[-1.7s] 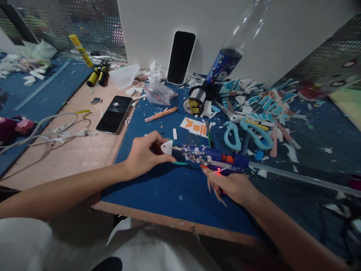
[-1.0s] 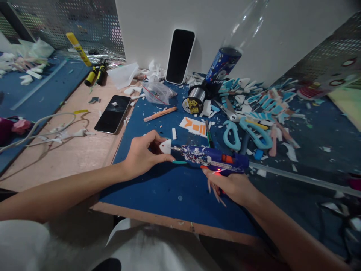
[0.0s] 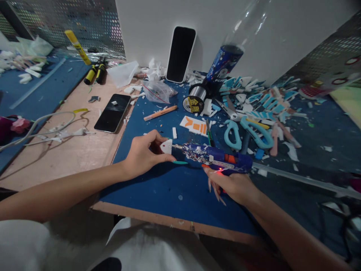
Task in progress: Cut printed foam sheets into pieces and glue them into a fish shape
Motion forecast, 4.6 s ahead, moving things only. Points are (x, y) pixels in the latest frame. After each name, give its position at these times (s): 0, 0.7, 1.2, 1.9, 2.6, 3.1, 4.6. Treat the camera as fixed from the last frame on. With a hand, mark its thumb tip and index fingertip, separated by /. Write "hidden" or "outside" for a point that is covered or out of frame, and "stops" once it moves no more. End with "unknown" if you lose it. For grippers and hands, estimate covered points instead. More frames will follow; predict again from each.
white foam fish head piece: (166, 147) (165, 146) (163, 145) (164, 148) (163, 148) (160, 146) (160, 154)

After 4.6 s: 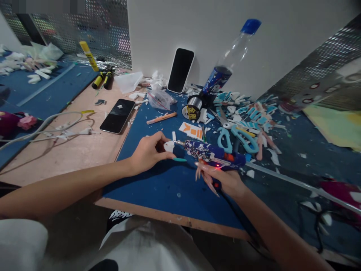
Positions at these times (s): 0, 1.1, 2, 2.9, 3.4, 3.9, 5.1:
blue hot glue gun: (218, 156) hidden (268, 154) stops
white foam fish head piece: (169, 147) (165, 139) (161, 156) (158, 153) stops
left hand: (179, 157)/(167, 147) (172, 145)/(162, 139) (166, 159)/(160, 150) (158, 161)/(149, 146) (160, 159)/(156, 148) (161, 160)/(155, 137) (165, 143)/(161, 149)

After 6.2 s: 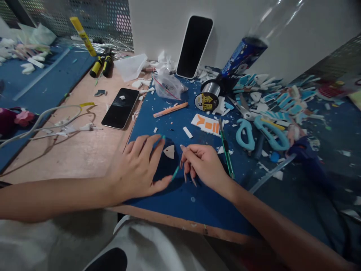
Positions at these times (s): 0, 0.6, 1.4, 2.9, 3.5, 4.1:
left hand: (171, 171)/(164, 140) (178, 188)/(164, 147) (179, 191)/(164, 146) (184, 197)/(171, 148) (183, 195)/(171, 148) (182, 194)/(171, 148)

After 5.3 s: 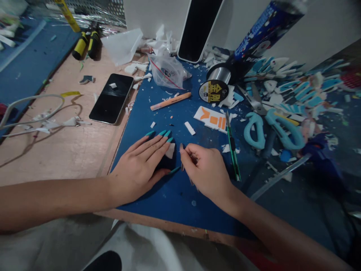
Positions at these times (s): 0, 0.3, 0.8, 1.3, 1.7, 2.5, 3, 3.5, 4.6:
left hand: (168, 166)/(171, 145) (165, 160)/(169, 134) (168, 157)/(171, 123) (171, 156)/(169, 120) (171, 158)/(168, 121) (171, 161)/(165, 120) (171, 164)/(164, 121) (172, 168)/(167, 124) (173, 169)/(168, 126)
right hand: (180, 149)/(193, 165) (181, 148)/(192, 166) (181, 150)/(190, 167) (188, 144)/(187, 161) (190, 147)/(181, 158) (184, 150)/(187, 170) (181, 154)/(186, 177) (182, 152)/(187, 179) (182, 152)/(190, 177)

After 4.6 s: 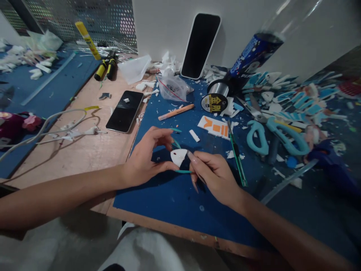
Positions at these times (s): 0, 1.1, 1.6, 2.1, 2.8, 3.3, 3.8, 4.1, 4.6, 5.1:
blue hot glue gun: (324, 155) (324, 155) (324, 155) (324, 155) (324, 155) (324, 155) (324, 155) (318, 163) (326, 156) (281, 136)
small orange and white foam strip: (194, 135) (194, 135) (194, 135) (194, 135) (205, 132) (208, 135) (246, 148) (267, 155) (320, 172) (232, 151)
left hand: (180, 172)/(175, 133) (181, 173)/(175, 134) (181, 172)/(175, 133) (176, 156)/(173, 131) (173, 156)/(168, 131) (190, 155)/(196, 127) (256, 156)/(287, 145) (283, 162)/(320, 149) (287, 168)/(314, 159) (222, 157)/(235, 142)
right hand: (188, 156)/(196, 180) (188, 156)/(196, 180) (194, 150)/(194, 171) (210, 139)/(222, 134) (205, 138)/(216, 132) (207, 136)/(221, 133) (296, 166)/(283, 166) (332, 176)/outside (353, 178)/outside (297, 163)/(295, 177)

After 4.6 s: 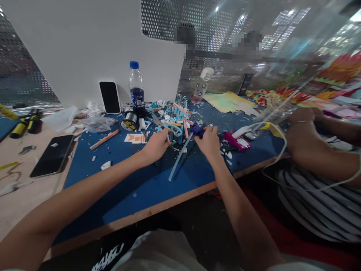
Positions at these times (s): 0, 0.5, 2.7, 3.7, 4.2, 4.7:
blue hot glue gun: (198, 131) (167, 129) (153, 152) stops
small orange and white foam strip: (169, 138) (129, 144) (104, 153) stops
left hand: (168, 143)/(173, 134) (130, 150)/(134, 140) (109, 156)/(109, 143) stops
right hand: (196, 136)/(201, 129) (156, 137)/(159, 144) (130, 156)/(137, 163) unknown

